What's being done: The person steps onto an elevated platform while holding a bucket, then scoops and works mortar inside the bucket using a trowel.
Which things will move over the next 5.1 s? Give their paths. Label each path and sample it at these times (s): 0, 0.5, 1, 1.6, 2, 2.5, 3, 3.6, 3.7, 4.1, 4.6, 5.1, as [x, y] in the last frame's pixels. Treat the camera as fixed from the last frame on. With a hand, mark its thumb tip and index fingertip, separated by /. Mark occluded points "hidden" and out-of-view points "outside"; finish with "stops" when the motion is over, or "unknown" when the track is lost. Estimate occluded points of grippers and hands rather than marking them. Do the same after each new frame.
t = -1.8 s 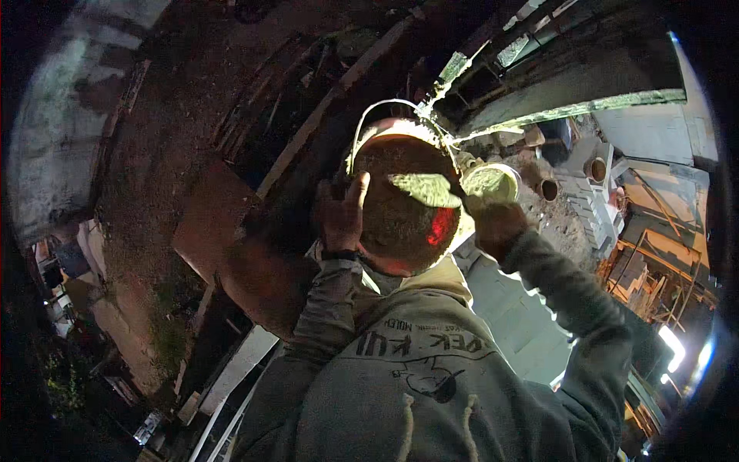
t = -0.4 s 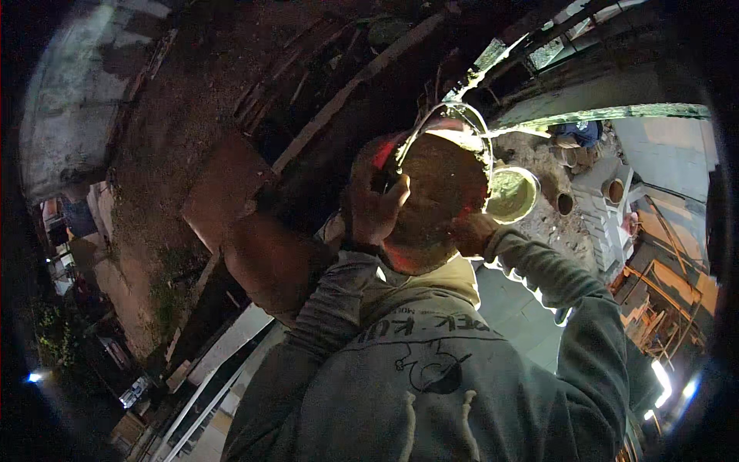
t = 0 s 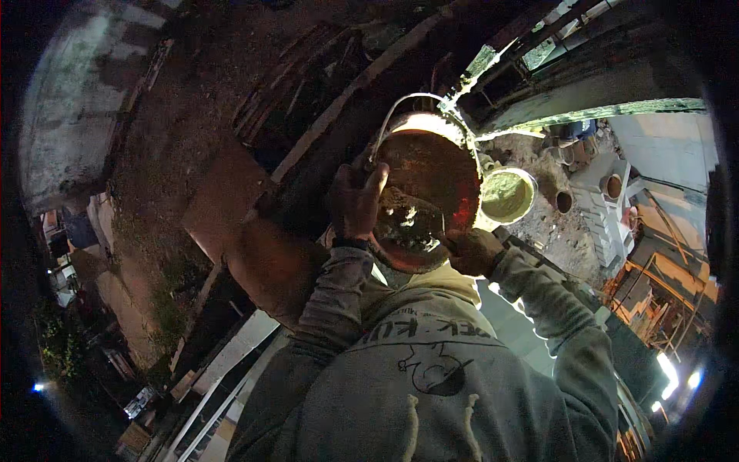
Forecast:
metal mortar trowel: [413, 223] [432, 210] [487, 125] [436, 141] [416, 165] [422, 195] [414, 226] [412, 213] [414, 211] [435, 203] [490, 145] [437, 142]
left hand: [377, 172]/[366, 164] [366, 160]/[352, 163] [368, 165]/[351, 168] [397, 175]/[377, 155] [391, 176]/[377, 156] [391, 175]/[376, 156] [399, 179]/[377, 160] [376, 170]/[360, 164] [372, 169]/[352, 171] [373, 174]/[352, 160] [368, 164]/[358, 157] [397, 183]/[384, 160]
right hand: [452, 257]/[449, 246] [471, 272]/[472, 263] [508, 169]/[506, 179] [455, 164]/[458, 162] [448, 186]/[452, 182] [451, 204]/[446, 196] [438, 241]/[436, 230] [450, 249]/[448, 238] [455, 252]/[455, 240] [480, 268]/[482, 264] [513, 189]/[510, 196] [461, 168]/[465, 162]

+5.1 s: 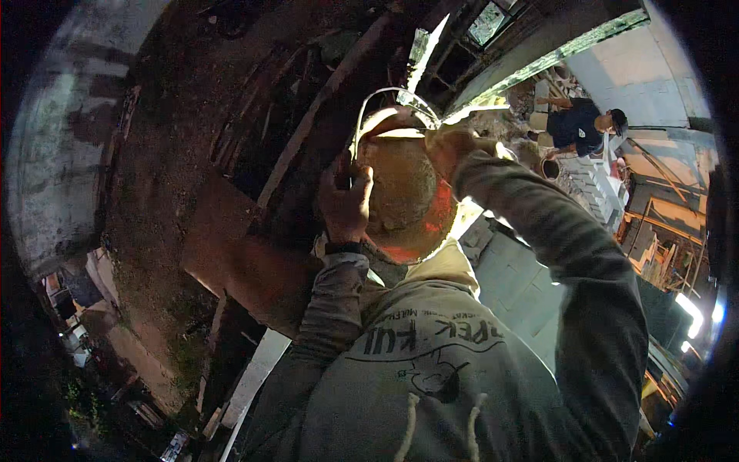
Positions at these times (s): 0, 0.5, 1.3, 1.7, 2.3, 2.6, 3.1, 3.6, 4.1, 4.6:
red bucket with wire handle: [403, 191] [405, 194] [401, 186] [396, 182] [392, 180] [391, 179] [392, 180] [398, 187] [400, 186] [409, 188]
metal mortar trowel: [403, 134] [425, 177] [397, 219] [396, 212] [405, 206] [427, 172] [443, 127] [385, 139] [383, 186] [386, 143]
left hand: [369, 179]/[353, 160] [388, 183]/[370, 158] [359, 171]/[342, 166] [342, 166]/[334, 170] [338, 160]/[319, 163] [339, 157]/[322, 160] [340, 161]/[324, 169] [357, 170]/[336, 162] [359, 170]/[343, 158] [376, 172]/[360, 155]
right hand: [431, 153]/[435, 147] [458, 220]/[456, 209] [435, 239]/[427, 229] [439, 247]/[436, 234] [441, 259]/[444, 245] [465, 230]/[466, 225] [471, 175]/[475, 173] [399, 143]/[406, 147] [415, 194]/[417, 187] [402, 153]/[396, 141]

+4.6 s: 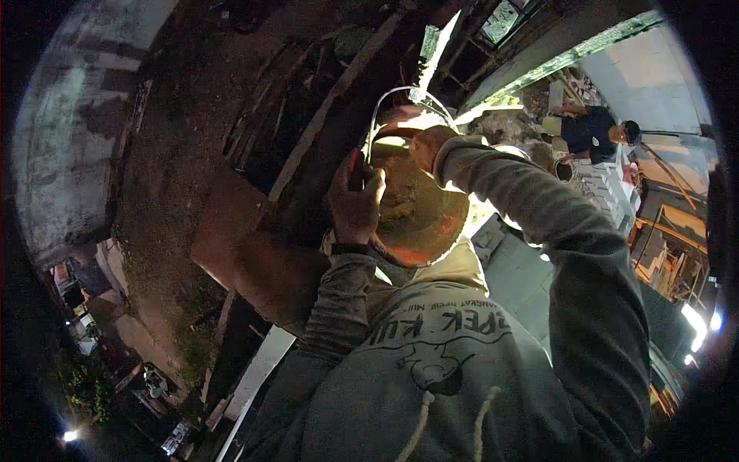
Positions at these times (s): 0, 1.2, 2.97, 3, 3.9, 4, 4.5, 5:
red bucket with wire handle: [416, 191] [412, 192] [403, 182] [405, 182] [412, 185] [412, 188] [414, 199] [402, 204]
metal mortar trowel: [395, 142] [413, 206] [457, 77] [458, 77] [419, 162] [405, 137] [405, 196] [416, 172]
left hand: [382, 173]/[366, 155] [377, 180]/[356, 164] [352, 167]/[339, 163] [350, 166]/[339, 162] [360, 160]/[351, 159] [369, 162]/[353, 158] [369, 190]/[350, 187] [362, 206]/[344, 204]
right hand: [412, 152]/[406, 140] [441, 227]/[444, 224] [471, 102]/[466, 112] [467, 94]/[461, 103] [470, 187]/[465, 170] [437, 156]/[443, 153] [436, 193]/[428, 186] [432, 178]/[435, 169]

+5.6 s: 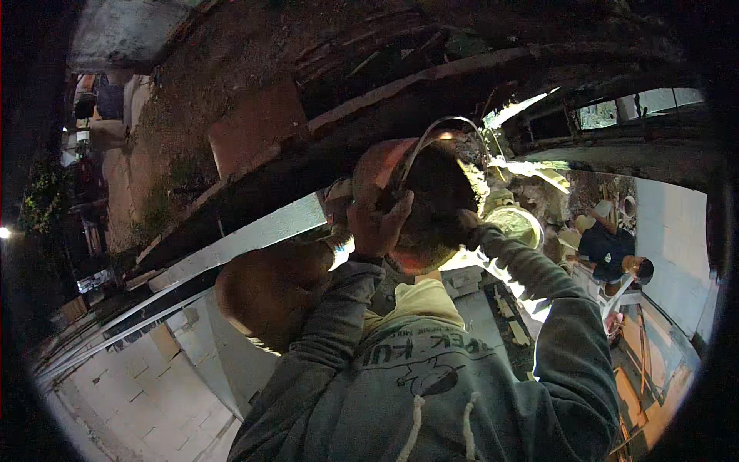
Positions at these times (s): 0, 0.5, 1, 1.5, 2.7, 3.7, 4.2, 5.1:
red bucket with wire handle: [425, 204] [424, 195] [428, 178] [426, 173] [427, 185] [424, 197] [427, 195] [429, 176]
metal mortar trowel: [436, 219] [407, 220] [434, 184] [464, 200] [417, 163] [419, 202] [420, 221] [447, 198]
left hand: [410, 195]/[393, 177] [382, 180]/[371, 175] [386, 136]/[378, 131] [404, 126]/[389, 118] [400, 150]/[393, 128] [410, 168]/[389, 141] [406, 173]/[389, 145] [388, 139]/[374, 132]
right hand: [440, 231]/[439, 224] [428, 257]/[423, 245] [448, 251]/[454, 239] [454, 271]/[453, 268] [429, 182]/[430, 168] [438, 204]/[437, 196] [426, 237]/[424, 232] [472, 265]/[469, 260]

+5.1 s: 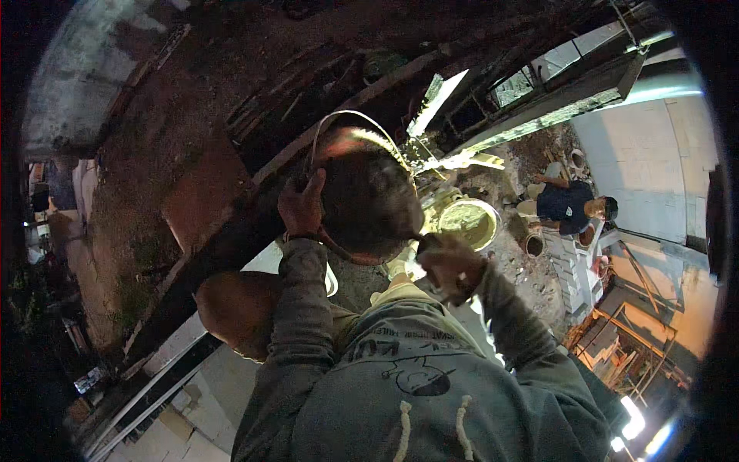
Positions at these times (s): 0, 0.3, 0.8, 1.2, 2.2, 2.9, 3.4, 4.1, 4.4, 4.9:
red bucket with wire handle: [368, 194] [365, 193] [365, 199] [370, 205] [377, 210] [366, 188] [369, 181] [369, 187] stops
metal mortar trowel: [389, 208] [440, 141] [390, 196] [365, 203] hidden hidden [361, 200] [379, 196] [420, 183] [436, 141]
left hand: [324, 173]/[312, 171] [327, 173]/[314, 167] [325, 177]/[314, 171] [342, 187]/[326, 173] [349, 198]/[331, 176] [403, 158]/[392, 138] [402, 141]/[392, 124] [344, 140]/[339, 132] [347, 143]/[337, 139] [351, 143]/[338, 141]
right hand: [429, 257]/[426, 255] [453, 167]/[451, 175] [414, 217]/[409, 198] [373, 211]/[367, 207] [381, 239]/[381, 231] [402, 248]/[405, 232] [386, 239]/[393, 219] [392, 254]/[399, 245] [422, 237]/[425, 233] [434, 160]/[429, 165]

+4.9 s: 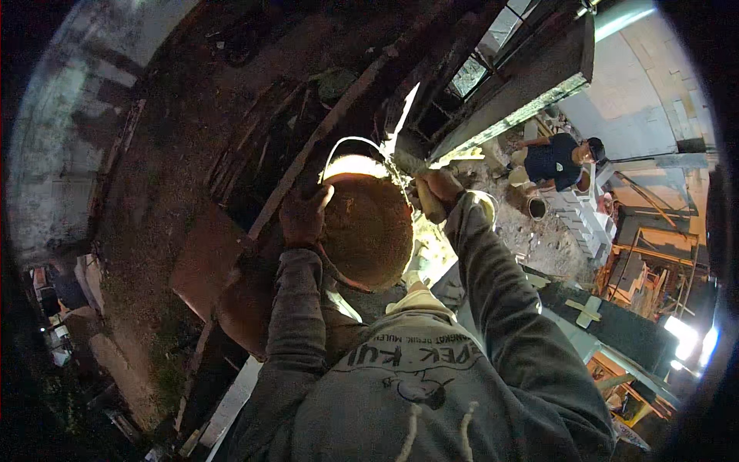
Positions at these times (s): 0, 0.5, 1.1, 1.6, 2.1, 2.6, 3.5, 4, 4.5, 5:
red bucket with wire handle: [365, 225] [363, 232] [375, 241] [375, 240] [368, 245] [366, 248] [369, 252] [368, 244] [368, 231] [372, 224]
metal mortar trowel: [411, 154] [383, 225] [375, 253] [369, 242] [365, 206] [366, 210] [389, 252] [366, 270] [370, 252] [386, 231]
left hand: [330, 189]/[317, 189] [326, 202]/[309, 198] [344, 218]/[322, 208] [341, 221]/[323, 212] [346, 229]/[322, 219] [346, 236]/[319, 219] [351, 246]/[326, 227] [326, 244]/[314, 237] [326, 221]/[310, 220] [345, 222]/[325, 215]
right hand: [415, 173]/[412, 178] [426, 251]/[419, 232] [384, 261]/[382, 255] [383, 240]/[381, 236] [393, 222]/[392, 216] [391, 217]/[387, 213] [388, 256]/[387, 256] [399, 282]/[395, 281] [408, 287]/[403, 281] [418, 282]/[419, 273]

